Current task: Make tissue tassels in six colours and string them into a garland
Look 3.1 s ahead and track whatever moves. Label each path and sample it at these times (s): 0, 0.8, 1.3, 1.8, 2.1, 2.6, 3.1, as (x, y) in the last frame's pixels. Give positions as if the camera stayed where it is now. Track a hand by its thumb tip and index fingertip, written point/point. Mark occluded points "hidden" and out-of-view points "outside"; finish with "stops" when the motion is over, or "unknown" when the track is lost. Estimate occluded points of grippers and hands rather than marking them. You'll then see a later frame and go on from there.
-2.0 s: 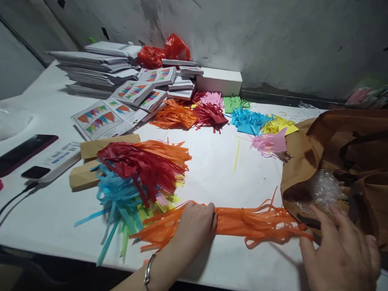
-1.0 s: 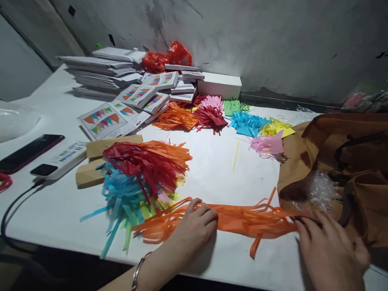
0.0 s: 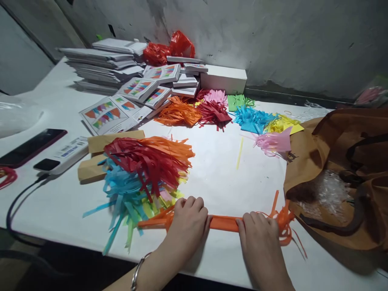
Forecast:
orange tissue tassel: (223, 223) (220, 235) (223, 234) (219, 237) (222, 238) (227, 237) (228, 248)
left hand: (206, 213)/(204, 219) (212, 232)/(209, 239) (207, 225)/(210, 229) (214, 232)/(215, 238) (215, 229)/(214, 237) (213, 237)/(214, 235) (224, 242)/(229, 249)
right hand: (244, 217)/(243, 229) (237, 239)/(229, 244) (244, 233)/(239, 229) (223, 237)/(218, 241) (239, 242)/(233, 248) (243, 239)/(235, 240) (242, 255)/(231, 250)

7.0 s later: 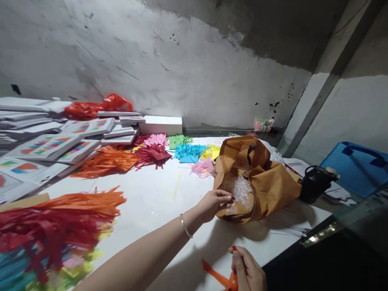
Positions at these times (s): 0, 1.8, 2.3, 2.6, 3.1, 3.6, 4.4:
orange tissue tassel: hidden outside (69, 232) (83, 209) stops
brown fabric bag: (252, 179) (252, 179) (252, 179) (252, 179) (252, 179) (247, 166) (247, 166)
left hand: (235, 198)/(232, 198) outside outside (89, 210)/(90, 204) (265, 241)/(279, 232) (257, 200)/(261, 180) unknown

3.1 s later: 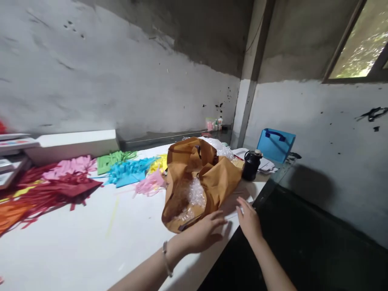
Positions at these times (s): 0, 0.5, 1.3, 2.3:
brown fabric bag: (197, 182) (197, 170) (196, 169) (197, 162)
left hand: (218, 236)/(228, 221) (213, 199)/(213, 179) unknown
right hand: (237, 205)/(235, 200) (229, 194)/(230, 188) (222, 209)/(217, 205) (193, 176)/(195, 171)

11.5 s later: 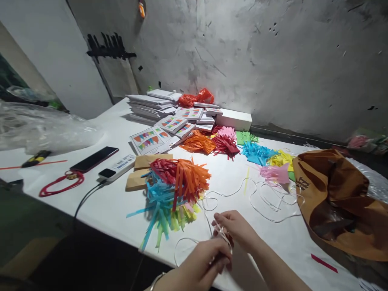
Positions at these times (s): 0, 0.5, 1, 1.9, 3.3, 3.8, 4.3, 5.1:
white string: (242, 202) (247, 203) (253, 206) (260, 205) (255, 206) (256, 207) (255, 206) (259, 205)
left hand: (226, 259)/(229, 265) (209, 232)/(208, 241) (190, 213)/(192, 217) (224, 225)/(223, 233) (222, 245)/(225, 241) (225, 246)/(231, 238) (224, 249)/(230, 243) (233, 237)/(237, 242)
right hand: (214, 213)/(217, 229) (262, 197)/(262, 199) unknown

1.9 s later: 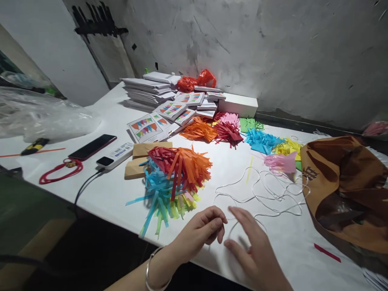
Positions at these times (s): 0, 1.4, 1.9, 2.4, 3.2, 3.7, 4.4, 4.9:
white string: (264, 196) (258, 197) (260, 197) (259, 196) (262, 196) (264, 197) (255, 200) (222, 190)
left hand: (223, 216)/(223, 223) (221, 237)/(225, 232) (224, 237)/(231, 229) (224, 241)/(230, 234) (234, 228)/(238, 233) (190, 187)/(193, 189) (272, 242)/(280, 254) (132, 180)/(137, 179)
right hand: (233, 234)/(230, 213) (241, 237)/(237, 246) unknown

